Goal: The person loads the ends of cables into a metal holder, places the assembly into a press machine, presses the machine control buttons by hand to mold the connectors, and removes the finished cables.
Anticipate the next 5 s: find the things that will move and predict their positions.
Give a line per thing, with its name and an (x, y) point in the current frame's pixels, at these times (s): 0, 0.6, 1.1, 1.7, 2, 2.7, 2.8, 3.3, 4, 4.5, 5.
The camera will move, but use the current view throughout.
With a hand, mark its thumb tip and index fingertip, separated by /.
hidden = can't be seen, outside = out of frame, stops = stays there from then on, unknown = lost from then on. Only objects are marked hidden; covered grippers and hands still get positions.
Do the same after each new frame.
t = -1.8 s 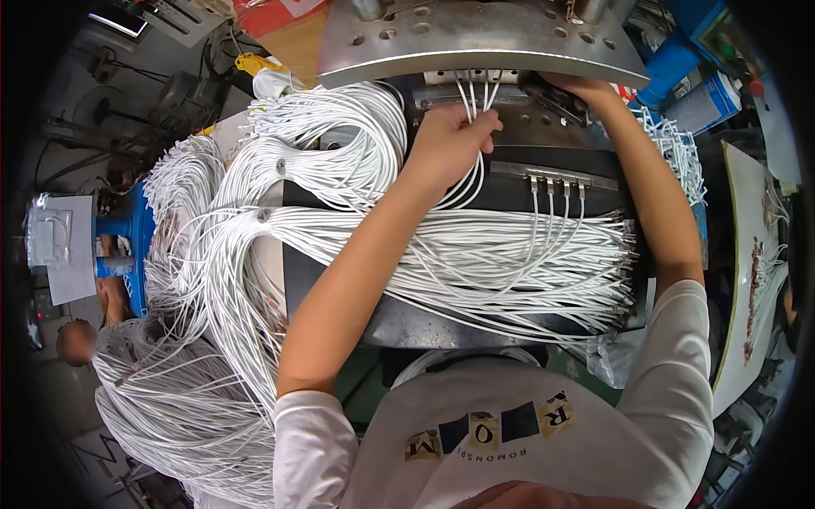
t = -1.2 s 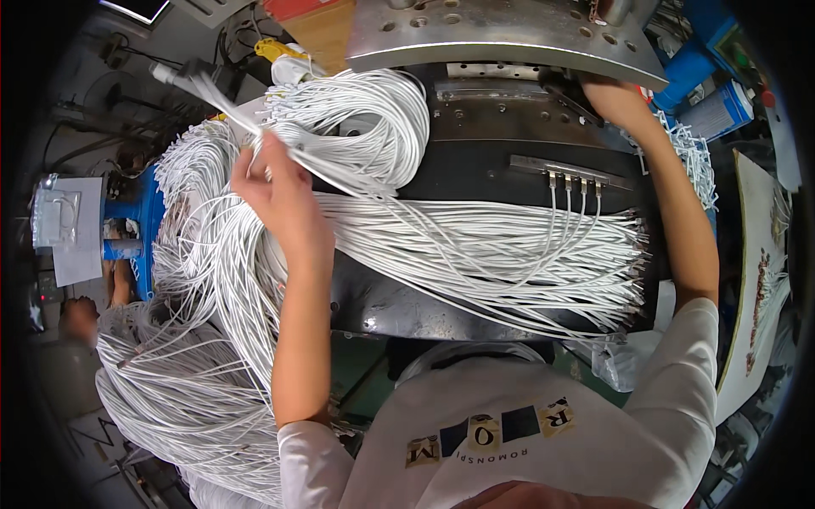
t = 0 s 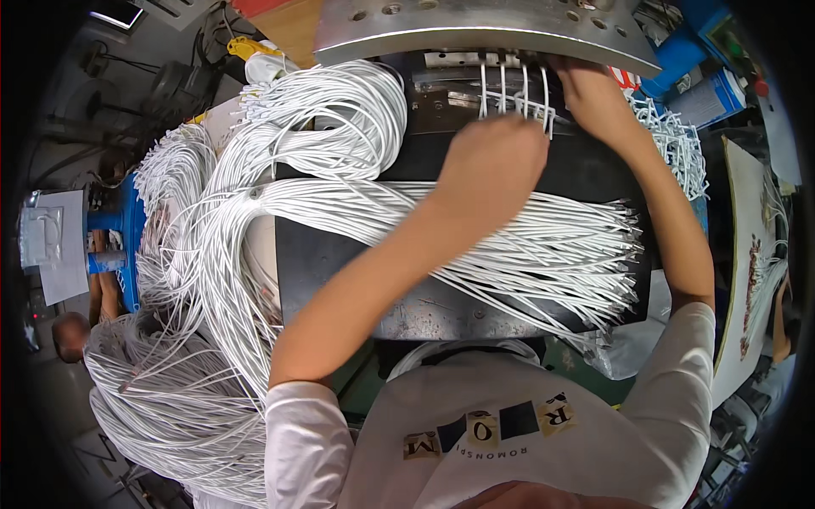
bunch of four white cables: (516, 95) (498, 108) (495, 108) (507, 110) stops
bunch of four white cables: hidden hidden hidden hidden hidden hidden hidden hidden (578, 201) (637, 254) (545, 182)
white plastic molding runner: (517, 108) (517, 108) (517, 108) (517, 108) (517, 108) (517, 108) (517, 108) (543, 141) (642, 124) hidden hidden
left hand: (540, 149)/(528, 152) (502, 76)/(485, 50) (483, 75)/(469, 46) (402, 327)/(411, 280) (362, 318)/(373, 261) (409, 318)/(405, 259) (449, 314)/(447, 242) (499, 197)/(485, 186) (544, 211)/(532, 206) (619, 269)/(620, 280) (564, 175)/(565, 186)
right hand: (556, 69)/(553, 49) (523, 62)/(519, 41) (497, 73)/(495, 45) (594, 331)/(576, 286) (607, 311)/(594, 269) (614, 329)/(604, 285) (619, 285)/(613, 236) (568, 139)/(570, 126) (634, 116)/(642, 105) (621, 124)/(602, 119) (602, 152)/(560, 142)

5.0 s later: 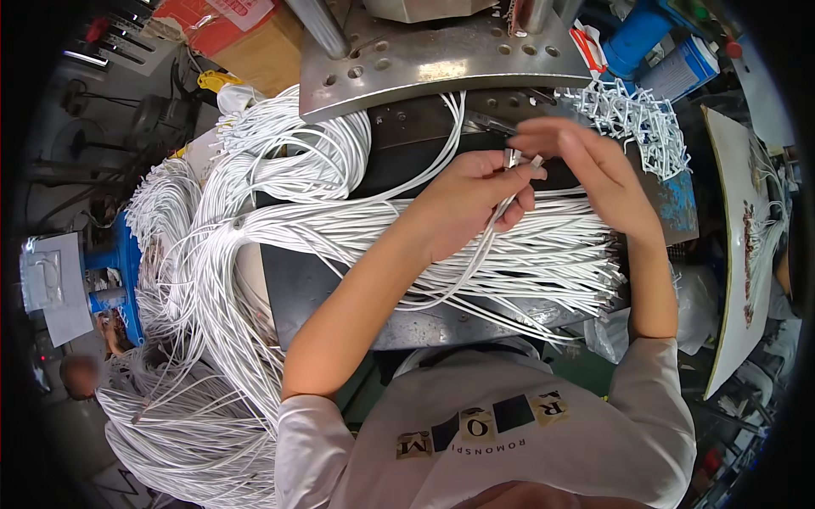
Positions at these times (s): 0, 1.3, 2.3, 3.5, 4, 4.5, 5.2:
metal holder bar: (512, 131) (498, 120) (521, 123) (542, 150) (529, 161) stops
bunch of four white cables: (456, 112) (456, 112) (456, 112) (456, 112) (446, 90) (462, 117) hidden
bunch of four white cables: (513, 178) (513, 164) (519, 174) (546, 194) (535, 201) stops
left hand: (531, 169)/(534, 180) (535, 164)/(537, 181) (520, 154)/(518, 166) (456, 107)/(452, 115) (468, 108)/(475, 123) (457, 154)/(465, 160) (411, 157)/(410, 141)
right hand: (565, 141)/(523, 136) (550, 133)/(522, 121) (549, 148)/(538, 123) (566, 164)/(559, 142) (507, 39)/(497, 23) (515, 38)/(511, 16) (574, 167)/(578, 155)

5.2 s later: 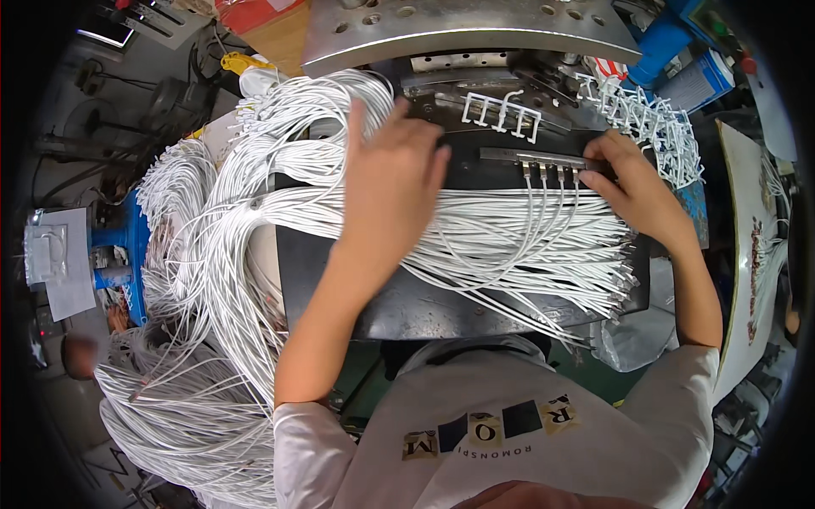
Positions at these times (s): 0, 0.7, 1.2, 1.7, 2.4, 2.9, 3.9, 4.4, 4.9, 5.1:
bunch of four white cables: (551, 201) (484, 69) (477, 102) (480, 105) (476, 114) stops
bunch of four white cables: hidden hidden hidden hidden hidden hidden hidden (567, 188) (631, 285) (566, 206)
white plastic molding runner: (502, 115) (502, 115) (502, 115) (502, 115) (502, 115) (502, 115) (531, 147) (642, 125) (635, 136) hidden
left hand: (432, 149)/(432, 133) (516, 98)/(498, 112) (476, 75)/(459, 46) (473, 81)/(455, 51) (368, 324)/(369, 271) (364, 331)/(372, 271) (485, 206)/(476, 189) (494, 190)/(483, 187) (610, 284)/(609, 290) (582, 234)/(586, 240)
right hand: (592, 169)/(595, 158) (527, 39)/(516, 22) (496, 70)/(492, 50) (491, 79)/(483, 53) (611, 301)/(593, 253) (608, 305)/(593, 258) (551, 163)/(552, 148) (628, 115)/(636, 104) (626, 115)/(616, 113) (603, 128)/(574, 128)

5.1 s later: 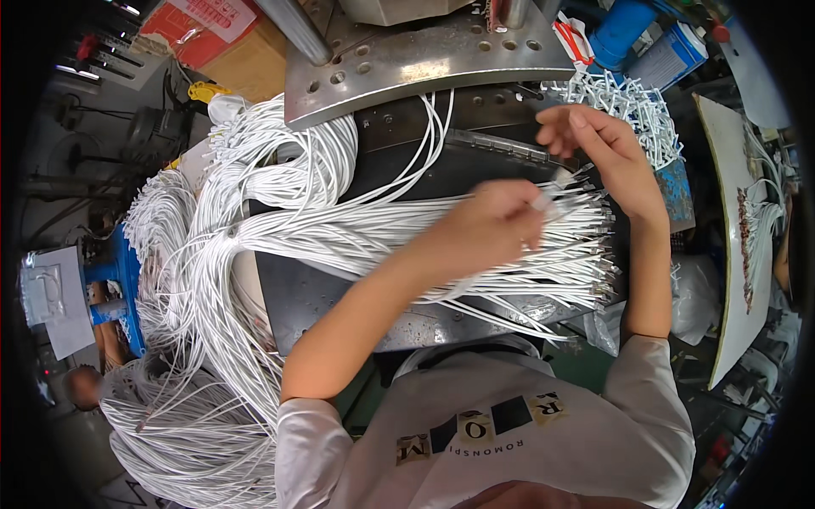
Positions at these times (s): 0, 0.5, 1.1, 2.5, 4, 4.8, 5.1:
metal holder bar: (514, 149) (512, 145) (517, 123) (497, 128) (514, 123) (517, 155) (517, 155)
bunch of four white cables: (437, 120) (437, 120) (437, 120) (437, 120) (437, 120) (427, 91) (435, 90)
bunch of four white cables: (537, 204) (503, 175) (498, 172) (506, 175) (511, 173) (524, 194) (524, 194)
left hand: (556, 230)/(561, 235) (518, 174)/(522, 186) (528, 180)/(522, 188) (521, 160)/(510, 174) (499, 140)/(502, 140) (450, 105)/(452, 119) (454, 109)/(457, 124)
right hand: (570, 120)/(541, 122) (539, 153)/(541, 137) (546, 153)/(536, 128) (522, 163)/(514, 128) (538, 147)/(532, 121) (492, 50)/(489, 33) (481, 34)/(477, 8)

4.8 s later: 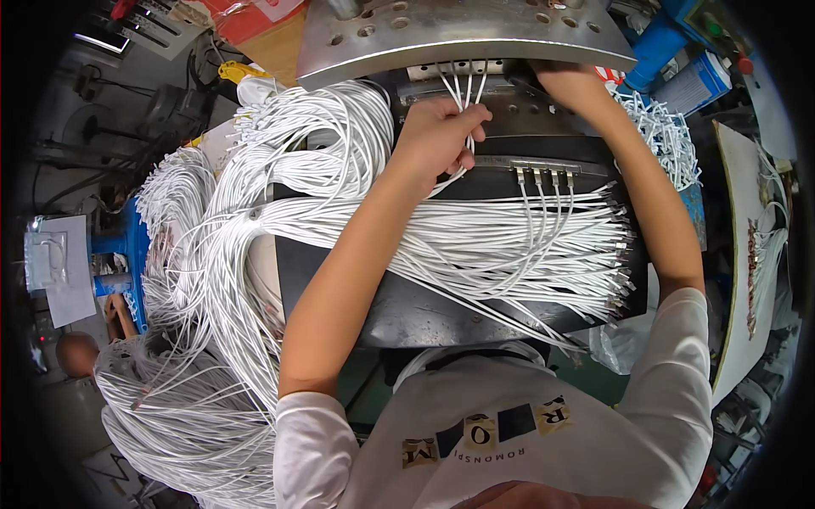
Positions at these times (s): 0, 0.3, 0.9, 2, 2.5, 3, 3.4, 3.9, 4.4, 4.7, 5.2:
metal holder bar: hidden hidden (471, 86) hidden (484, 125) stops
bunch of four white cables: (546, 204) (546, 204) (546, 204) (487, 79) (477, 111) (472, 118) stops
white plastic molding runner: hidden hidden (493, 83) (492, 128) (492, 128) (492, 128) (492, 128) (492, 128) (492, 128) (492, 128) (526, 155)
left hand: (484, 111)/(483, 125) (487, 115)/(488, 130) (260, 154)/(264, 148) (512, 111)/(500, 115) (474, 87)/(462, 67) (464, 77)/(449, 45) (465, 251)/(463, 200) (363, 333)/(369, 277) (367, 337)/(370, 279) (464, 325)/(471, 255) (483, 208)/(466, 193)
right hand: (526, 61)/(523, 44) (515, 44)/(514, 19) (532, 78)/(531, 56) (529, 57)/(523, 38) (507, 71)/(503, 53) (478, 89)/(473, 59) (571, 205)/(541, 173) (606, 305)/(582, 264) (598, 311)/(584, 268) (593, 271)/(581, 212) (546, 152)/(550, 143)

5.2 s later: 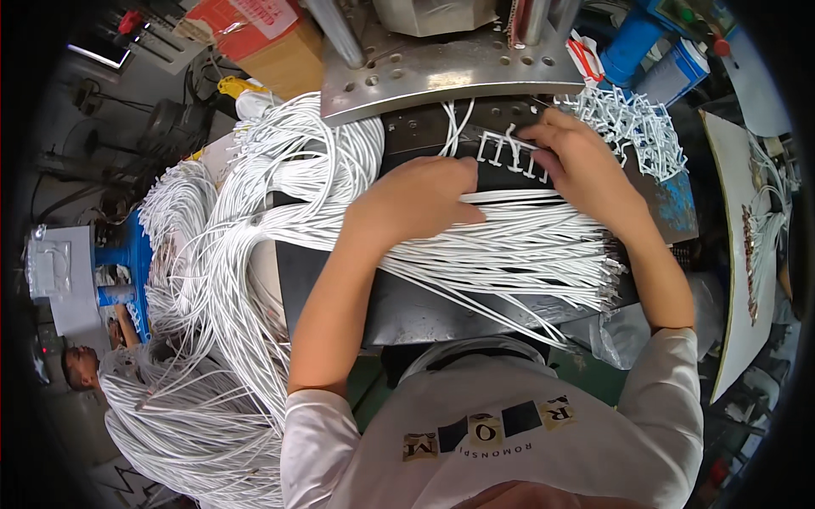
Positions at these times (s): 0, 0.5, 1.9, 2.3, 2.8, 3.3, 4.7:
metal holder bar: (507, 145) (507, 145) (507, 145) (532, 145) (529, 136) (496, 126) (518, 131)
bunch of four white cables: hidden (543, 189) (529, 181) (513, 185) (514, 182) (517, 179) (526, 184)
white plastic molding runner: (513, 153) (606, 116) hidden hidden hidden hidden hidden
left hand: (476, 206)/(459, 192) (484, 205)/(470, 199) (539, 184)/(544, 196) (534, 189)/(526, 199) (539, 183)/(533, 198) (537, 174)/(537, 193) (526, 162)/(527, 175)
right hand: (534, 151)/(538, 142) (594, 111)/(606, 91) (586, 131)/(533, 123) (554, 163)/(559, 142) (553, 162)/(544, 140) (548, 139)/(522, 128) (543, 160)/(538, 135)

